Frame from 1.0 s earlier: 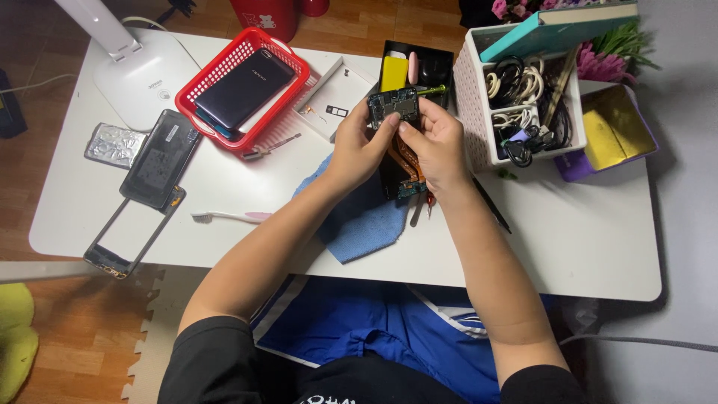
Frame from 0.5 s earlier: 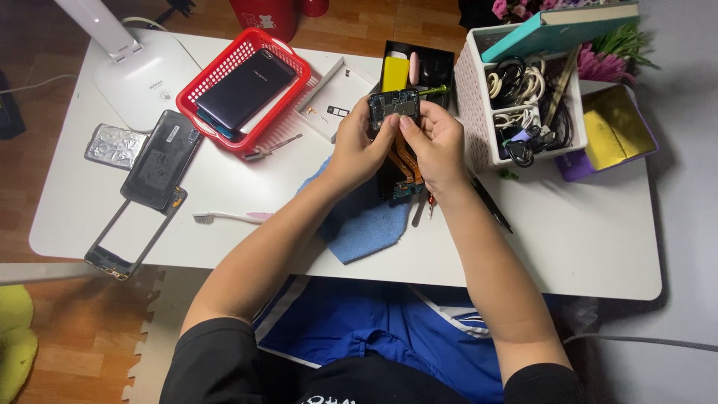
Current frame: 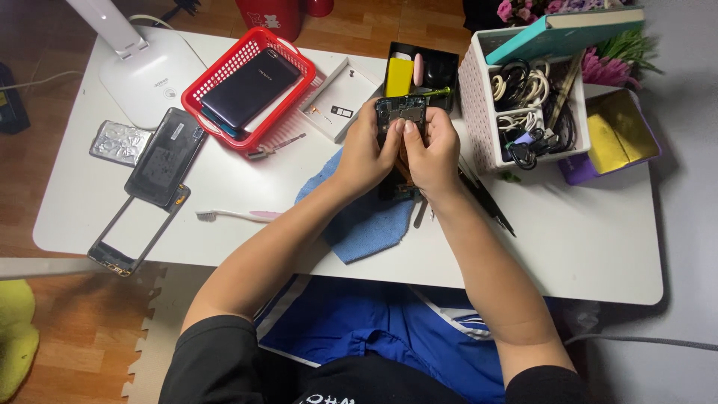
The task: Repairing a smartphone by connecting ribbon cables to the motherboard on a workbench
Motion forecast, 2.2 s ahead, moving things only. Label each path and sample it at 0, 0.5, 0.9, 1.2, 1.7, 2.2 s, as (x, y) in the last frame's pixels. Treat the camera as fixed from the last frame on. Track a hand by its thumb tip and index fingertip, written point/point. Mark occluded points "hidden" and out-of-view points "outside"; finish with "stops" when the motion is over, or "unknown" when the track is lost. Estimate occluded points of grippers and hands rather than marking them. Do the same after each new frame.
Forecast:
left hand: (399, 122)/(388, 101) (397, 117)/(391, 94) (396, 119)/(391, 87) stops
right hand: (407, 121)/(410, 115) (408, 117)/(408, 110) (403, 117)/(407, 103) stops

